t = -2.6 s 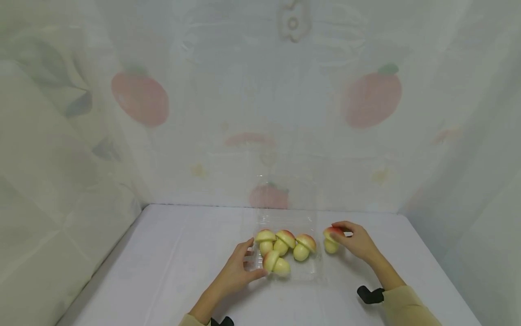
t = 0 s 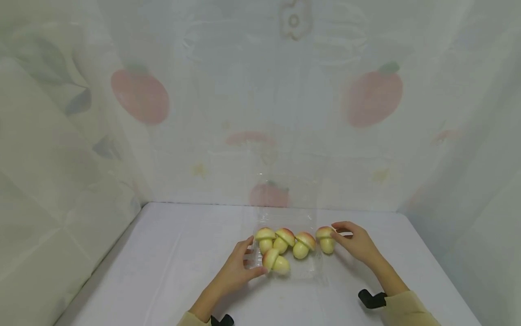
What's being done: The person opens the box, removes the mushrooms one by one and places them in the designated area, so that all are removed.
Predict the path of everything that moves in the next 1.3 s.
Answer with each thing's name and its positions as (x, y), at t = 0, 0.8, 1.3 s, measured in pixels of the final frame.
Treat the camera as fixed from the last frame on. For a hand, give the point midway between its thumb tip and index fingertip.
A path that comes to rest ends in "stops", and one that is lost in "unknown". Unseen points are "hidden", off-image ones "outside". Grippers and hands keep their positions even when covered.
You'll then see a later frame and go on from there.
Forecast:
right hand: (327, 230) (317, 232) (309, 233)

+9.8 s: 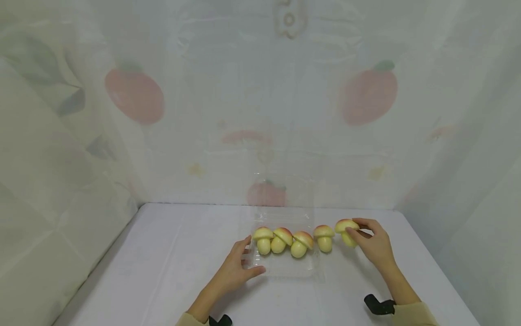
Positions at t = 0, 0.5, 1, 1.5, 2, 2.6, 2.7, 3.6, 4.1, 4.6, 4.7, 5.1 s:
right hand: (347, 225) (348, 225) (345, 227) (343, 229) (344, 229) (342, 228) (341, 228) (326, 229) (315, 230) (305, 231) (303, 231) (296, 231)

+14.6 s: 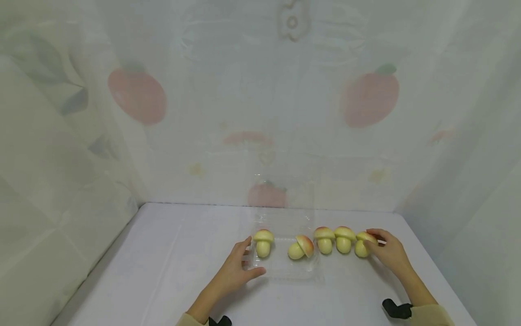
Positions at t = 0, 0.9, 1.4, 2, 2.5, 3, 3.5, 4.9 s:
right hand: (362, 238) (361, 231) (352, 227) (336, 230) (330, 230) (323, 231) (312, 236) (292, 243)

